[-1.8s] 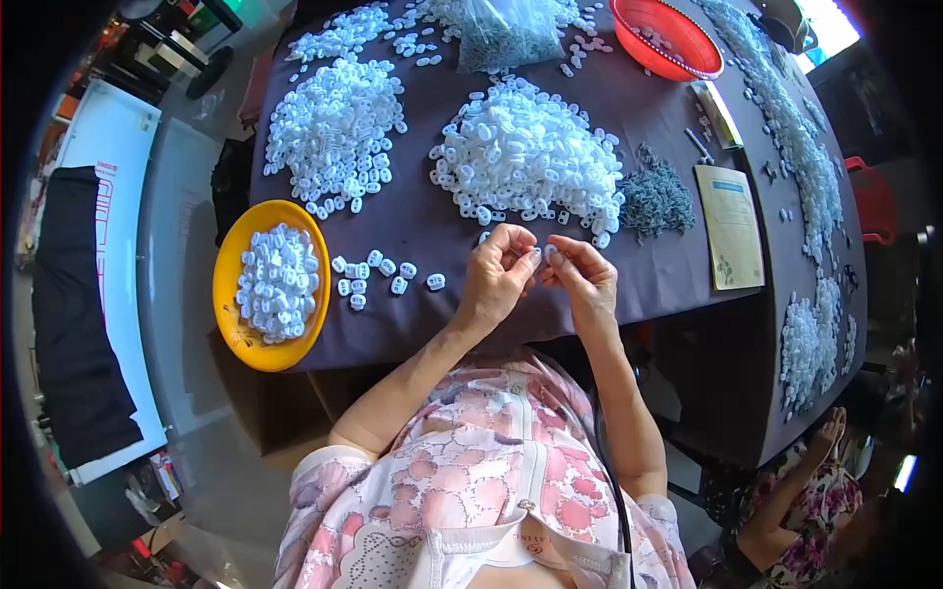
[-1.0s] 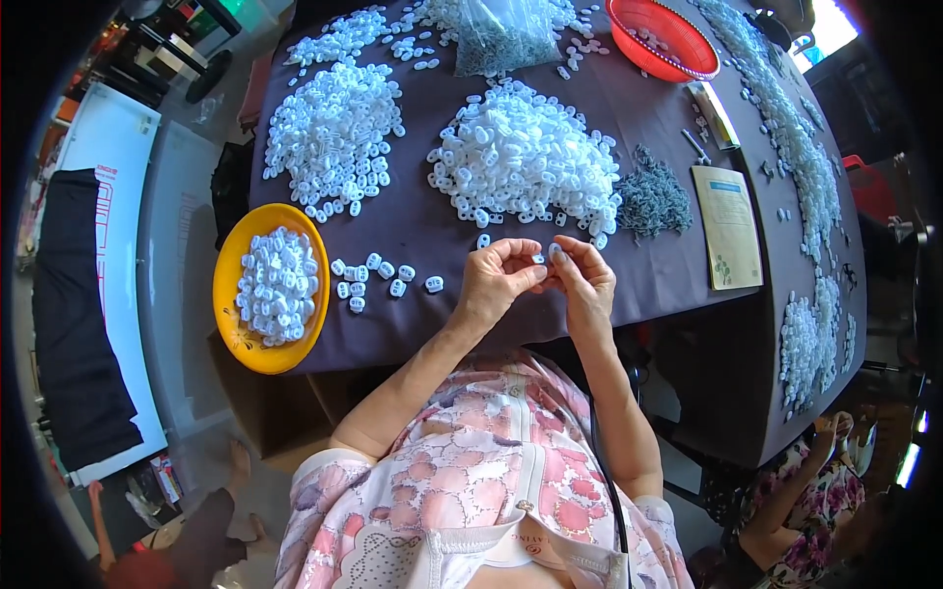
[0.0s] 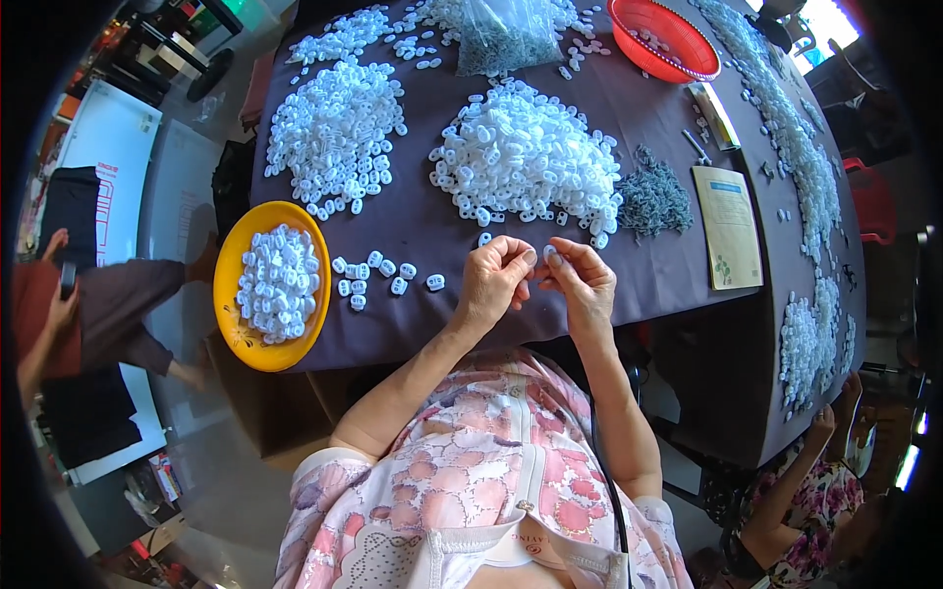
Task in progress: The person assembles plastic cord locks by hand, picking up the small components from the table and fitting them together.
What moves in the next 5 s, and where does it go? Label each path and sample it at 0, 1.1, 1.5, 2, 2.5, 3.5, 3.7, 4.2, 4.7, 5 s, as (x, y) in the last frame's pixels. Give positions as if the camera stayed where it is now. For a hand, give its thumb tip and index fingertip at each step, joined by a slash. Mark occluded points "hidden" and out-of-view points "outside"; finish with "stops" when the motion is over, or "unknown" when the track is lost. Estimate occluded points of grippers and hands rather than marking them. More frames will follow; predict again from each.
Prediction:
white cord lock piece: (532, 258) (532, 255) (548, 270) hidden hidden (549, 272) stops
white cord lock mating half: (550, 253) (543, 251) (553, 271) hidden hidden (552, 273) stops
left hand: (534, 251)/(533, 258) (530, 248)/(539, 250) (543, 269)/(548, 265) (542, 274)/(549, 271) (547, 272)/(550, 276) (544, 267)/(543, 279) (541, 262)/(544, 274) (540, 262)/(541, 277) (541, 262)/(543, 274) (540, 258)/(541, 269)
right hand: (554, 255)/(551, 242) (542, 260)/(543, 243) (564, 278)/(560, 265) (555, 284)/(551, 273) (554, 280)/(555, 273) (554, 284)/(556, 263) (554, 284)/(557, 261) (552, 285)/(555, 266) (551, 282)/(557, 263) (550, 283)/(560, 258)

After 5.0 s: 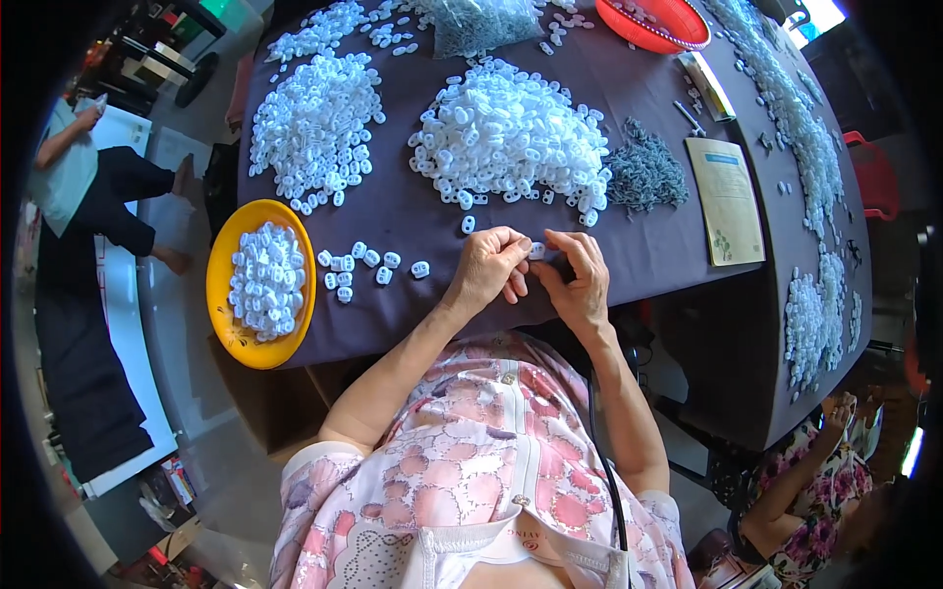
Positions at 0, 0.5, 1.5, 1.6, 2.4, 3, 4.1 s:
white cord lock piece: (535, 250) (533, 253) (409, 265) (408, 266) (391, 258) (378, 253) (378, 253)
left hand: (529, 239)/(531, 251) (525, 239)/(527, 254) (404, 255)/(408, 268) (404, 255)/(408, 269) (430, 266)/(423, 255) (490, 211)/(486, 200) (535, 261)/(539, 252)
right hand: (540, 266)/(549, 238) (538, 268)/(545, 241) (635, 221)/(639, 218) (636, 220)/(640, 218) (640, 226)/(640, 224) (623, 236)/(621, 229) (548, 250)/(550, 250)

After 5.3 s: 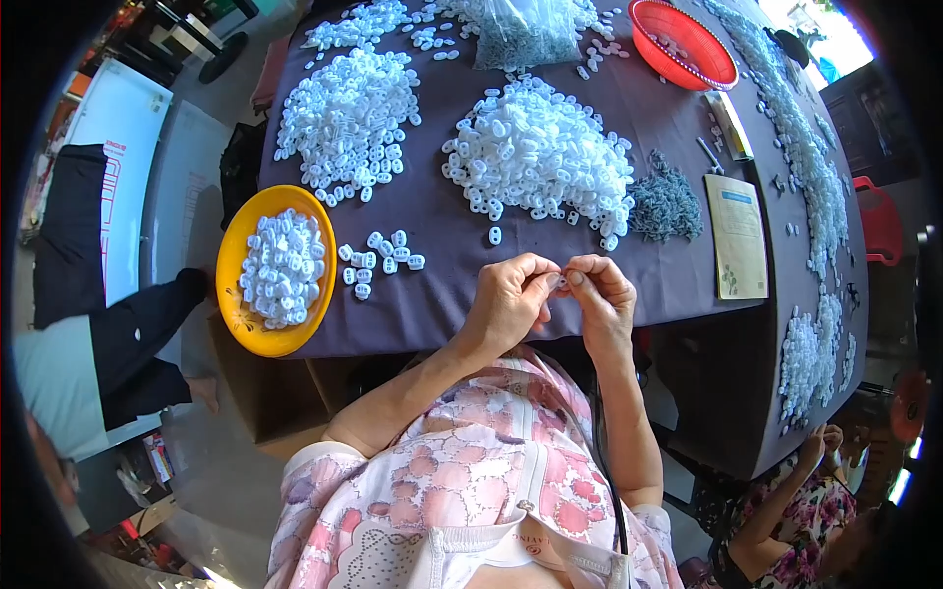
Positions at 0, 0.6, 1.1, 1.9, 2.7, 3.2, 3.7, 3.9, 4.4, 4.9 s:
white cord lock piece: (560, 281) (554, 284) (541, 285) (537, 288) (486, 265) (513, 270) (528, 275) stops
white cord lock mating half: (511, 272) (511, 272) (511, 272) (511, 272) (511, 272) (543, 254) (547, 262) (544, 263) (537, 267) (537, 267)
small metal spring: (566, 277) (561, 281) (549, 283) (547, 283) (490, 257) (516, 262) (534, 273) (534, 274) hidden hidden
left hand: (556, 274)/(559, 279) (552, 276)/(557, 279) (542, 277)/(545, 280) (540, 280)/(544, 282) (485, 259)/(488, 261) (511, 264)/(513, 267) (528, 270)/(530, 273) (528, 273)/(531, 275) (528, 270)/(533, 272) (531, 267)/(536, 268)
right hand: (572, 272)/(571, 266) (563, 278)/(566, 271) (551, 286)/(554, 273) (552, 284)/(556, 269) (527, 276)/(526, 264) (543, 254)/(535, 250) (550, 265)/(544, 250) (545, 268)/(540, 251) (540, 271)/(534, 255) (542, 274)/(537, 260)

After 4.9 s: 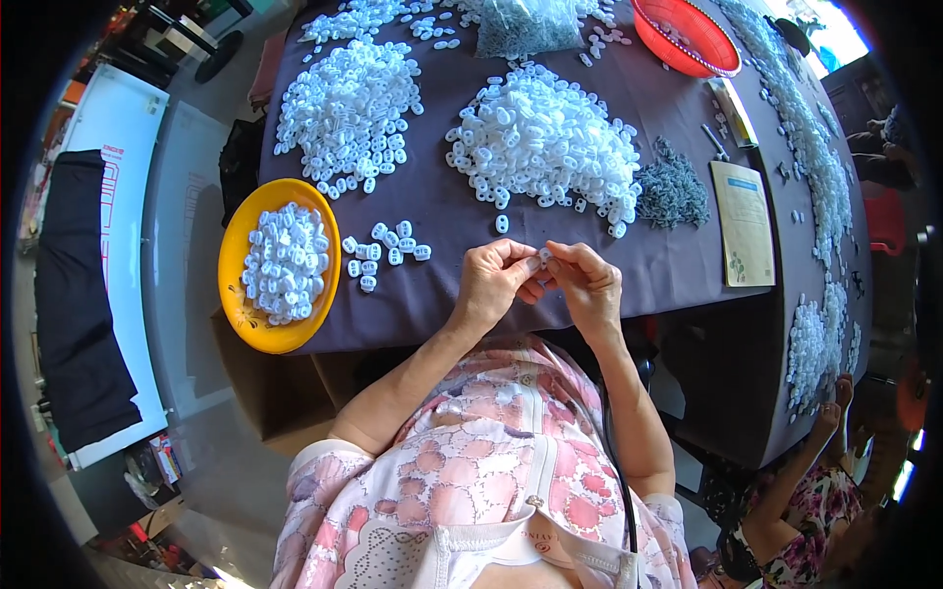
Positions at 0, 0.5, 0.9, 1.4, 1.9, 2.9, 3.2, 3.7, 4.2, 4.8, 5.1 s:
left hand: (539, 255)/(545, 257) (543, 255)/(546, 258) (544, 257)/(549, 260) (549, 255)/(554, 254) (547, 259)/(553, 254) (549, 267)/(548, 269) (551, 266)/(546, 271) (551, 255)/(545, 260) (543, 259)/(536, 262) (406, 256)/(394, 263) (412, 247)/(395, 253)
right hand: (550, 262)/(546, 249) (553, 262)/(551, 246) (555, 264)/(552, 249) (559, 264)/(556, 247) (568, 265)/(562, 255) (567, 273)/(563, 261) (567, 273)/(562, 261) (558, 275)/(561, 255) (557, 277)/(563, 256) (647, 227)/(651, 216) (636, 248)/(641, 240)

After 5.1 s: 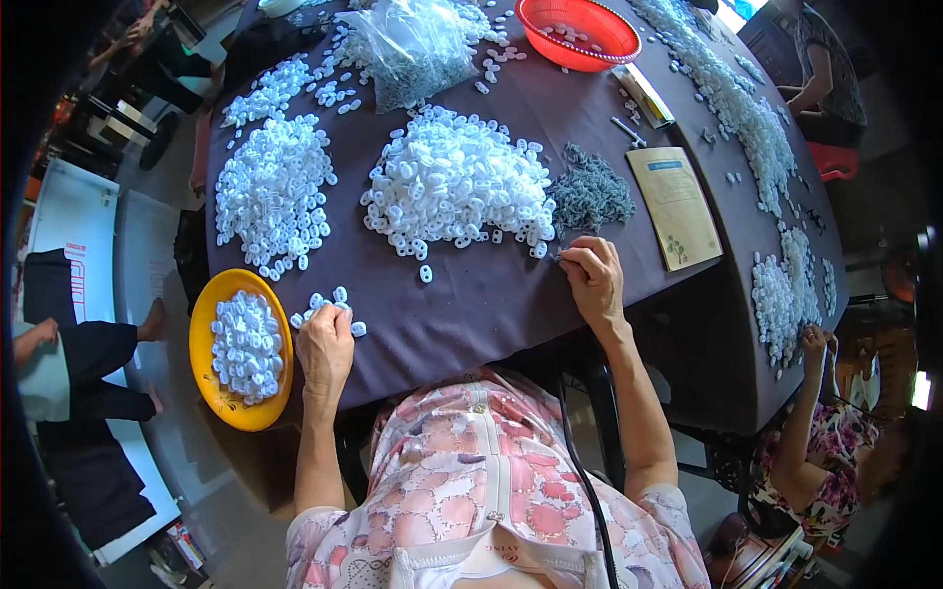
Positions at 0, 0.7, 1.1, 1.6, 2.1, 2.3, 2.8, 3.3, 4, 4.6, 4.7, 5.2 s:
small metal spring: (556, 256) (551, 257) (552, 258) (552, 259) (552, 260) (552, 260) (509, 282) (515, 285) (520, 279) (497, 276) (495, 277) (493, 284)
left hand: (354, 311)/(341, 320) (370, 311)/(358, 312) (404, 315)/(392, 318) (399, 316)/(389, 317) (403, 315)/(391, 316) (401, 315)/(390, 317) (494, 286)/(492, 274) (499, 253)/(496, 252) (497, 272)/(489, 268) (488, 274)/(494, 269) (491, 278)/(495, 277) (481, 278)/(482, 277)
right hand: (567, 261)/(569, 252) (562, 262)/(562, 257) (559, 262)/(557, 259) (556, 260)/(555, 257) (562, 259)/(560, 247) (563, 264)/(562, 249) (522, 290)/(516, 283) (527, 290)/(522, 285) (527, 287)/(524, 281) (503, 279)/(498, 273) (500, 280)/(497, 273) (497, 285)/(498, 274)

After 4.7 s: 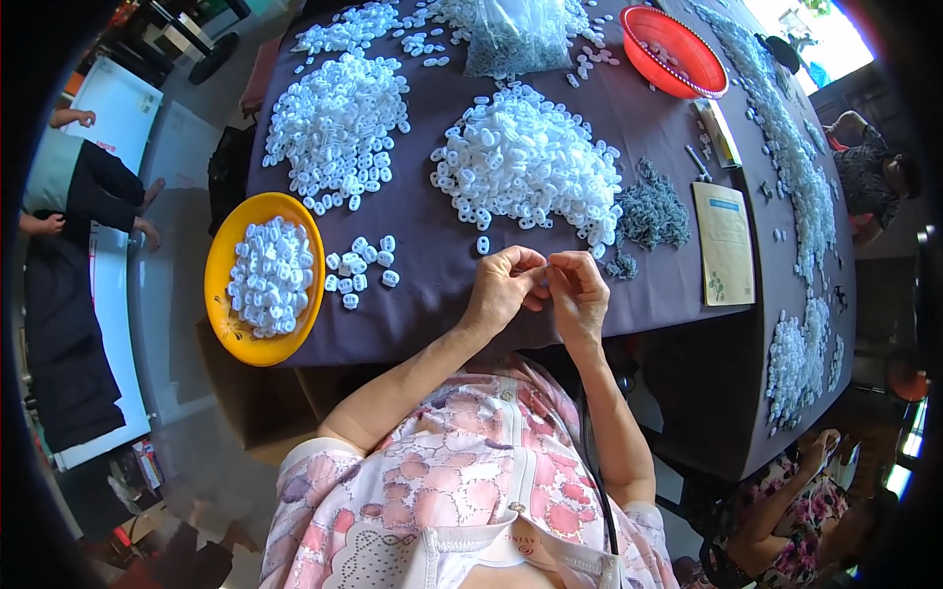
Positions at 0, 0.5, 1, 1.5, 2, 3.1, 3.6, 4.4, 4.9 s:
small metal spring: (547, 265) (544, 271) (541, 273) (540, 274) (541, 277) (470, 256) (510, 265) (520, 272) hidden
white cord lock piece: (541, 272) (537, 268) (534, 270) (532, 273) (535, 272) (463, 255) (501, 262) (517, 271) (523, 273)
left hand: (543, 265)/(546, 265) (533, 263)/(534, 262) (532, 268)/(536, 267) (533, 270)/(533, 271) (533, 272)/(535, 272) (460, 255)/(460, 257) (500, 261)/(501, 256) (517, 270)/(520, 269) (520, 270)/(522, 270)
right hand: (551, 269)/(551, 262) (547, 273)/(551, 263) (551, 275)/(555, 265) (542, 279)/(548, 270) (543, 280)/(547, 271) (499, 255)/(497, 247) (530, 277)/(532, 267) (538, 275)/(530, 257) (531, 277)/(524, 257)

